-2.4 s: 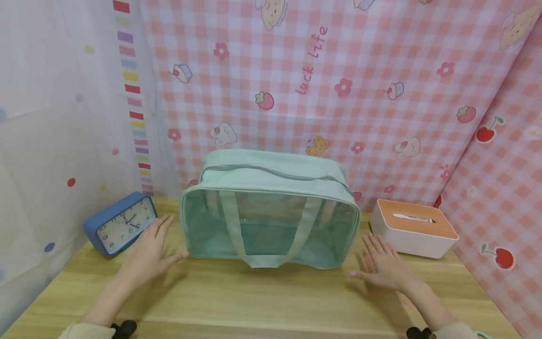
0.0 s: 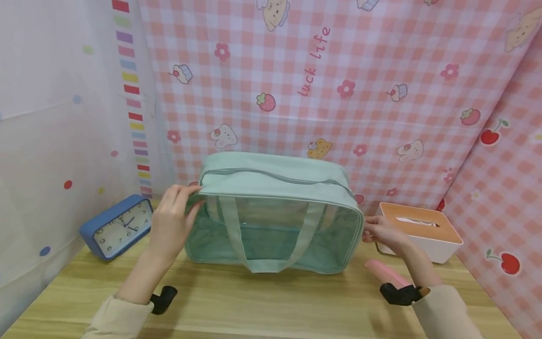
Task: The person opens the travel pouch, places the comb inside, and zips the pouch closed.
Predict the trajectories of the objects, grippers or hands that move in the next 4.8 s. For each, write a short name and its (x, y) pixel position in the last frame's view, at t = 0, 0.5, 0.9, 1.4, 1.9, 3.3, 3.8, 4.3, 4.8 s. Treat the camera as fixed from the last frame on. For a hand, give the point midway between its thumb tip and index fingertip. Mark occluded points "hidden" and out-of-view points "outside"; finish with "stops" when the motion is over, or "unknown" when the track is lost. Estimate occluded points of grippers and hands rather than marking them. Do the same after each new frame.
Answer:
right hand: (351, 224) (358, 212) (360, 202) (360, 191) (358, 185) (337, 169) (335, 168) (306, 163) (291, 162)

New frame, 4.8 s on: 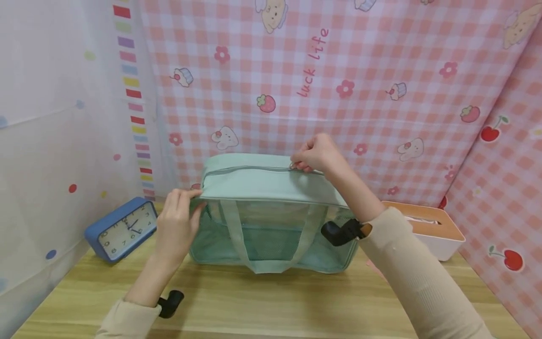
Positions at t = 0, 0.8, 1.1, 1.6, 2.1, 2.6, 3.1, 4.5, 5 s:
pink comb: (405, 287) (405, 287) (405, 287) (405, 287) (405, 287) (405, 287) (405, 287) (413, 293) (411, 270)
left hand: (204, 196) (205, 197) (206, 197) (205, 197) (205, 197) (204, 198) (204, 197) (244, 176) (252, 178)
right hand: (291, 162) (281, 160) (263, 161) (250, 162) (235, 162) (211, 169) (232, 154) (423, 308) (424, 270)

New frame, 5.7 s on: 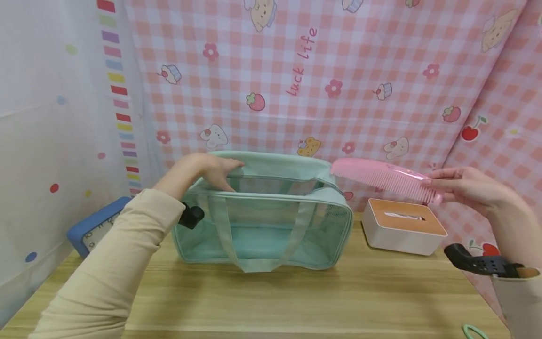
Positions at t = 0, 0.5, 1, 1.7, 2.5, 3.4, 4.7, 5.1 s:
pink comb: (388, 180) (303, 179) (268, 223) (263, 235) stops
right hand: (413, 183) (328, 173) (296, 183) (307, 170) (249, 168) (195, 171) (228, 166) (235, 163)

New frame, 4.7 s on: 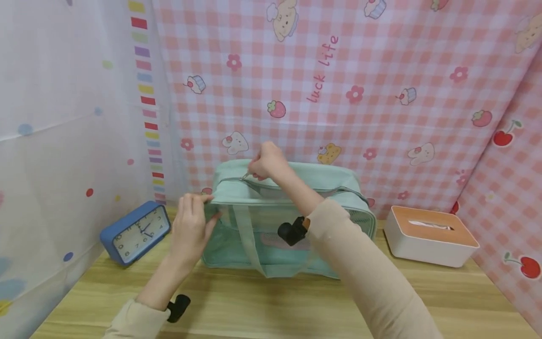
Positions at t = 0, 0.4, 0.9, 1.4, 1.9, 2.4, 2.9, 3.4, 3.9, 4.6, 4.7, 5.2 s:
right hand: (250, 171) (257, 168) (266, 164) (279, 164) (287, 163) (295, 161) (301, 160) (303, 160) (314, 163) (325, 166) (326, 167) (336, 169)

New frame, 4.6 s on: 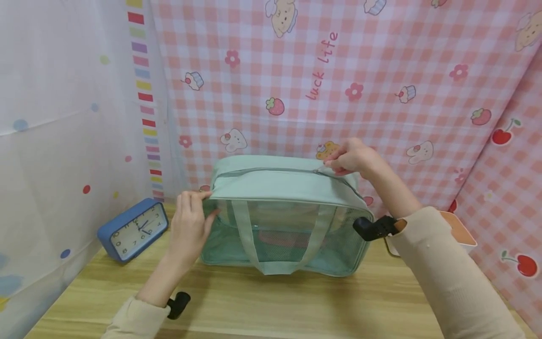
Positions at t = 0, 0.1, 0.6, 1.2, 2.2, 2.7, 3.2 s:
right hand: (323, 165) (325, 165) (335, 167) (349, 170) (369, 190) (374, 199) (370, 213)

